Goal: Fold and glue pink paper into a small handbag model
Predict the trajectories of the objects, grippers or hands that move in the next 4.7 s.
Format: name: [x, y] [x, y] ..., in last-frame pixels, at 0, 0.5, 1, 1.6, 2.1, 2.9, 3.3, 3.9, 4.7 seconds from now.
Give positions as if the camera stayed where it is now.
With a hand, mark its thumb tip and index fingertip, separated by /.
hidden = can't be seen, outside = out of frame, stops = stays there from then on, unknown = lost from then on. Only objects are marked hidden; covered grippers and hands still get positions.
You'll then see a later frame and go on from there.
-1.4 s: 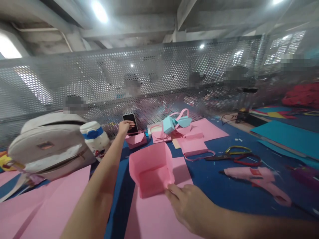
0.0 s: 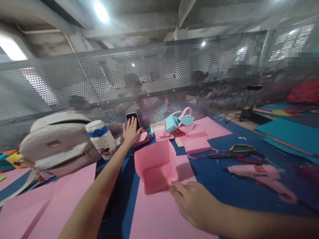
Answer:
folded pink paper bag body: [157, 168] [157, 168] [157, 168] [156, 168] [156, 167] [162, 168] [158, 170] [159, 168] [161, 177]
left hand: [141, 127]/[137, 118] [143, 127]/[139, 119] [121, 194]/[133, 192] [173, 215]/[167, 191] [164, 202]/[166, 188] [155, 190]/[160, 194] [160, 187]/[153, 191] [164, 188]/[158, 192] [153, 205]/[156, 203]
right hand: [181, 203]/[170, 190] [183, 203]/[170, 189] [181, 204]/[169, 189] [179, 202]/[170, 191] [173, 201]/[165, 192] [171, 183]/[172, 184] [170, 182]/[173, 182] [169, 183]/[171, 184] [179, 189]/[176, 186]

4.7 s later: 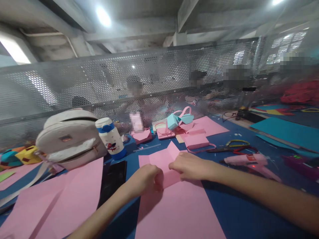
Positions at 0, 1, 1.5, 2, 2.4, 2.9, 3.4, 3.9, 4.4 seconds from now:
folded pink paper bag body: [165, 167] [163, 165] [163, 162] [163, 155] [161, 153] [163, 166] [166, 171] [167, 170] [164, 164]
left hand: [158, 190]/[161, 188] [161, 188]/[162, 190] [159, 179]/[159, 182] [166, 180]/[169, 183] [158, 173]/[160, 178] [162, 188]/[159, 192] [158, 199]/[162, 200] [158, 201]/[161, 199] [158, 184]/[160, 181]
right hand: [181, 176]/[178, 174] [176, 182]/[176, 178] [178, 172]/[177, 172] [179, 177]/[174, 180] [178, 169]/[176, 171] [177, 183]/[178, 183] [178, 192]/[177, 185] [183, 191]/[180, 184] [180, 168]/[177, 171]

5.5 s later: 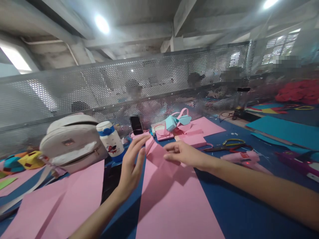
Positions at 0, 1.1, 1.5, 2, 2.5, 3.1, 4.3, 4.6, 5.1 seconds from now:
folded pink paper bag body: [160, 157] [159, 156] [159, 166] [163, 195] [174, 196] [165, 183] [157, 147] [153, 145] [158, 150]
left hand: [146, 149]/[153, 139] [172, 172]/[157, 136] [143, 147]/[145, 130] [147, 147]/[165, 163] [166, 169]/[165, 152] [144, 167]/[156, 157] [153, 150]/[151, 158] [152, 148]/[148, 161] [155, 152]/[155, 161]
right hand: [161, 161]/[161, 160] [159, 169]/[155, 162] [168, 136]/[160, 146] [165, 158]/[155, 154] [178, 165]/[177, 166] [179, 155]/[170, 152] [173, 147]/[171, 146] [167, 146]/[167, 139] [160, 179]/[160, 177]

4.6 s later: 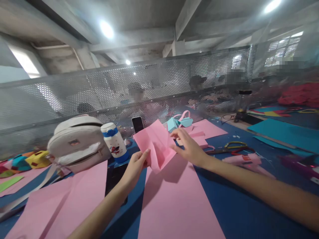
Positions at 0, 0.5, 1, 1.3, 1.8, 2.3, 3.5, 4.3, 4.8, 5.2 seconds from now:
folded pink paper bag body: [156, 145] [160, 151] [164, 143] [165, 142] [166, 139] [165, 140] [169, 148] [169, 152] [165, 153] [164, 153]
left hand: [154, 149]/[150, 161] [157, 152]/[157, 161] [162, 156]/[167, 154] [165, 160]/[168, 149] [165, 162]/[164, 147] [162, 160]/[162, 146] [161, 164]/[167, 158] [162, 162]/[169, 163] [164, 164]/[168, 169] [163, 168]/[166, 171]
right hand: [169, 147]/[169, 140] [162, 179]/[162, 177] [163, 168]/[167, 167] [163, 168]/[171, 165] [163, 162]/[161, 168] [163, 159]/[157, 163] [165, 165]/[158, 178] [162, 161]/[167, 175] [162, 164]/[166, 179] [167, 166]/[174, 177]

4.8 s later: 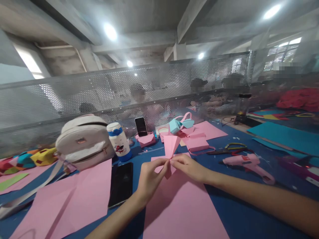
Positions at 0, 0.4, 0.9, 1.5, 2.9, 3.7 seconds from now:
folded pink paper bag body: [170, 151] [169, 151] [173, 149] [173, 151] [171, 156] [175, 164]
left hand: [169, 161]/[173, 166] [169, 165]/[171, 168] [174, 166]/[175, 156] [173, 170]/[173, 157] [172, 162]/[173, 161] [159, 158]/[154, 149]
right hand: [167, 161]/[171, 176] [172, 164]/[178, 173] [171, 153]/[182, 165] [173, 154]/[171, 162] [172, 162]/[174, 165] [159, 151]/[160, 155]

